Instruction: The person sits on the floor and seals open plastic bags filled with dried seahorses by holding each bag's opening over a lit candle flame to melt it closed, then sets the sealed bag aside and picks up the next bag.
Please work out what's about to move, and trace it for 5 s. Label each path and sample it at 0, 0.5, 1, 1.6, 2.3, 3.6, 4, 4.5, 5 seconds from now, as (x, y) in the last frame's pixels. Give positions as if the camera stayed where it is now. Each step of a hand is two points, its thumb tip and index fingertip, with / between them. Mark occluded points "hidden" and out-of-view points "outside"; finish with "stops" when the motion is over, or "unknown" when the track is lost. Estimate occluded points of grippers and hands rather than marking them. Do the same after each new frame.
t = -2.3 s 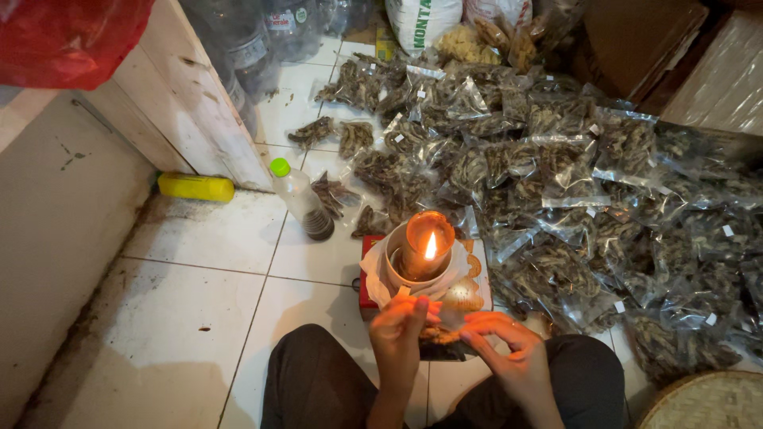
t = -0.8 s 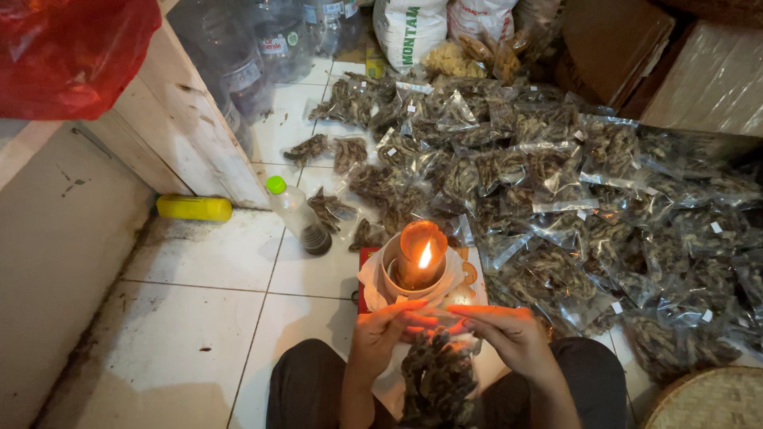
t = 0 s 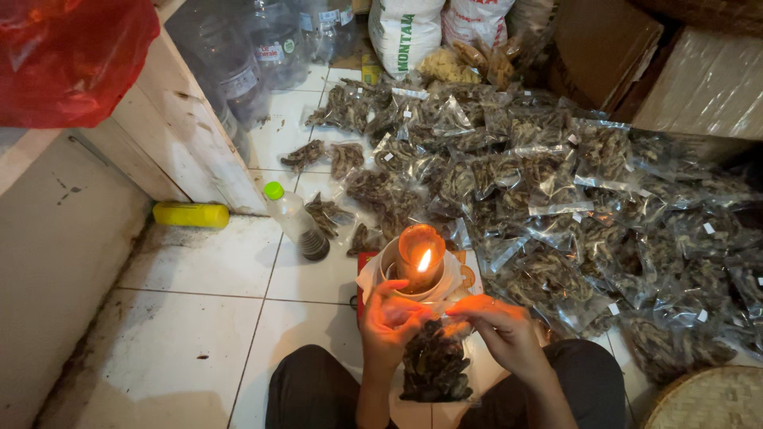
clear plastic bag of dried seahorses: (436, 359) (431, 347) (425, 329) (422, 328) (424, 324) (417, 320) (413, 319) stops
left hand: (420, 316)/(408, 295) (423, 309)/(420, 303) (412, 284)/(406, 280) (408, 283)/(405, 281) (411, 285)/(408, 282) (400, 287)/(396, 286) (396, 288)/(393, 286) (391, 290)/(388, 289) (391, 291)/(387, 290)
right hand: (471, 318)/(456, 312) (443, 310)/(438, 304) (434, 282)/(435, 282) (432, 281)/(433, 282) (438, 280)/(439, 280) (435, 281)/(439, 282) (435, 282)/(437, 284) stops

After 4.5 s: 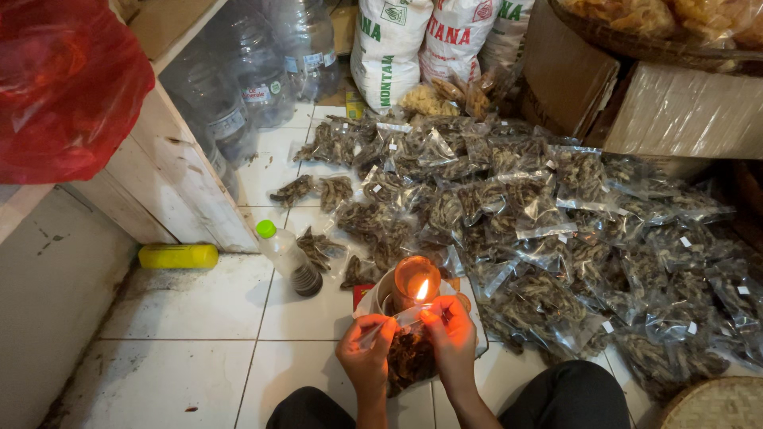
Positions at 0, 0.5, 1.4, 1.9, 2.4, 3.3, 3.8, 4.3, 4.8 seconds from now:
clear plastic bag of dried seahorses: (411, 353) (410, 352) (403, 351) (402, 351) (400, 352) (424, 361) (442, 345) stops
left hand: (389, 322)/(386, 321) (388, 323)/(385, 322) (382, 327)/(376, 325) (381, 327)/(376, 326) (377, 329)/(373, 330) (410, 335)/(406, 332) (412, 317)/(407, 312) stops
right hand: (429, 312)/(429, 310) (429, 311)/(430, 311) (426, 310)/(426, 314) (426, 311)/(426, 315) (423, 314)/(426, 316) (460, 329)/(452, 314) (464, 308)/(455, 308) (468, 309)/(461, 305) (470, 309)/(463, 304)

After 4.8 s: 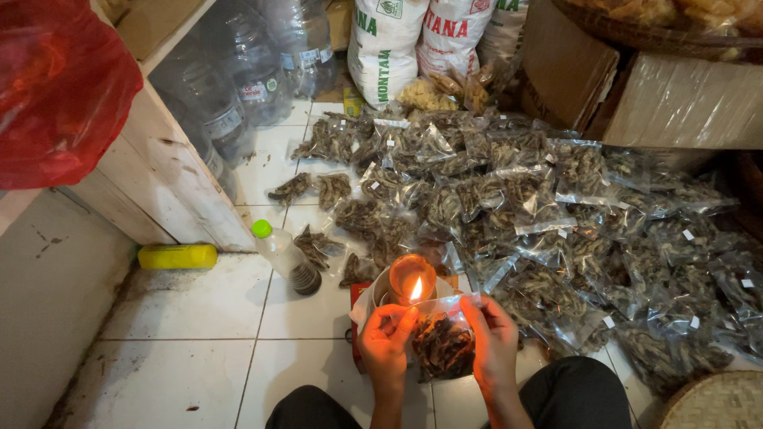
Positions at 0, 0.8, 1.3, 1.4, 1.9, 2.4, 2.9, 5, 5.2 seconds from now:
clear plastic bag of dried seahorses: (444, 341) (445, 340) (448, 341) (449, 340) (450, 339) (453, 337) (459, 352) (417, 195) (417, 195)
left hand: (411, 314)/(405, 311) (411, 313)/(406, 309) (413, 313)/(408, 309) (413, 313)/(408, 309) (416, 313)/(415, 309) (424, 316)/(422, 313) (442, 337)/(438, 333) (469, 357)/(468, 346) (507, 401)/(495, 352)
right hand: (470, 305)/(462, 300) (481, 307)/(477, 306) (486, 310)/(480, 314) (488, 309)/(482, 312) (490, 311)/(484, 314) (496, 311)/(508, 299) (494, 342)/(490, 333) unknown

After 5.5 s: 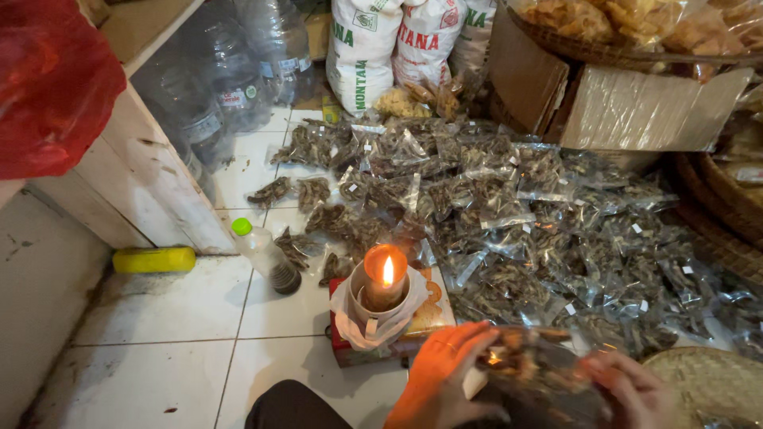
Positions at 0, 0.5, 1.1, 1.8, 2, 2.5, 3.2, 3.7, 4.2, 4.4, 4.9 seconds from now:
clear plastic bag of dried seahorses: (536, 372) (487, 347) (482, 353) (482, 373) (474, 362) (478, 359) (479, 357) (488, 354) (490, 365) (484, 368) (472, 352)
left hand: (500, 405)/(488, 333) (470, 384)/(455, 334) (481, 401)/(473, 339) (437, 402)/(481, 354) (468, 404)/(468, 334) (471, 386)/(465, 354) (478, 387)/(453, 321) (465, 384)/(465, 327) (459, 404)/(466, 333) (452, 400)/(459, 329) (449, 391)/(448, 327)
right hand: (603, 366)/(592, 364) (535, 363)/(521, 288) (504, 360)/(485, 309) (505, 351)/(504, 347) (503, 342)/(506, 341) (517, 330)/(505, 331) (515, 322)/(510, 320) (534, 331)/(518, 318) (528, 359)/(509, 326) (514, 345)/(497, 327) (520, 351)/(511, 344)

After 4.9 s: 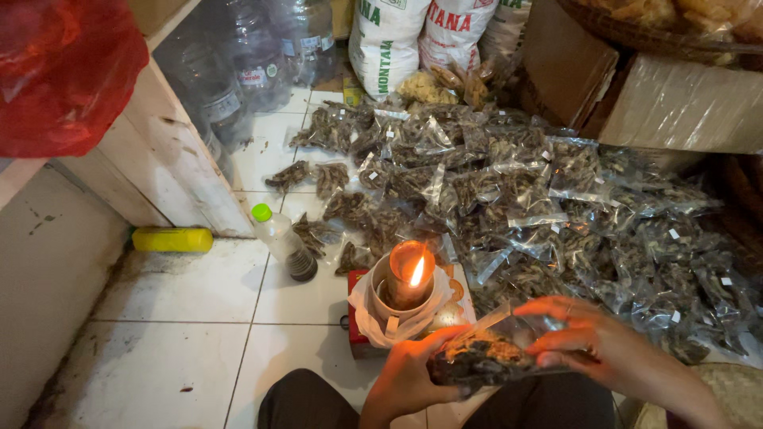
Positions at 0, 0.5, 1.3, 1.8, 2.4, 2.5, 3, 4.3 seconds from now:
clear plastic bag of dried seahorses: (489, 355) (483, 352) (472, 357) (450, 367) (457, 370) (459, 372) (447, 369) (426, 334)
left hand: (463, 393)/(465, 328) (470, 392)/(467, 329) (477, 389)/(463, 327) (436, 337)/(436, 328) (411, 330)/(420, 327) (410, 336)/(421, 328) (391, 335)/(408, 336) (411, 306)/(407, 304)
right hand: (541, 359)/(531, 350) (535, 362)/(511, 343) (505, 351)/(493, 336) (483, 329)/(482, 301) (490, 316)/(481, 305) (492, 316)/(482, 305) (481, 313)/(469, 313) (437, 307)/(431, 300)

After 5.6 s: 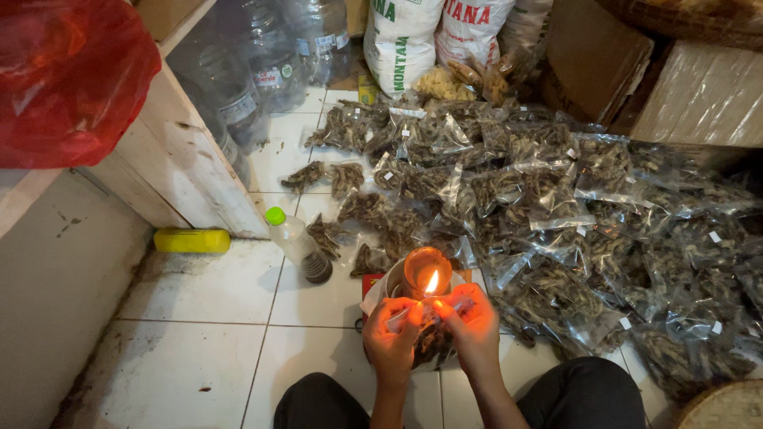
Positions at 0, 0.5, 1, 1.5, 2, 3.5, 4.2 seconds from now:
clear plastic bag of dried seahorses: (430, 337) (426, 336) (421, 336) (417, 336) (416, 337) (431, 342) (446, 353)
left hand: (418, 309)/(414, 308) (411, 313)/(408, 312) (403, 315)/(400, 313) (399, 317)/(395, 317) (393, 320)/(392, 320) (417, 330)/(413, 327) (423, 317)/(421, 316)
right hand: (442, 305)/(450, 303) (439, 304)/(447, 304) (438, 303)/(445, 298) (436, 304)/(441, 301) (437, 302)/(440, 302) (440, 336)/(442, 317) (470, 315)/(461, 314)

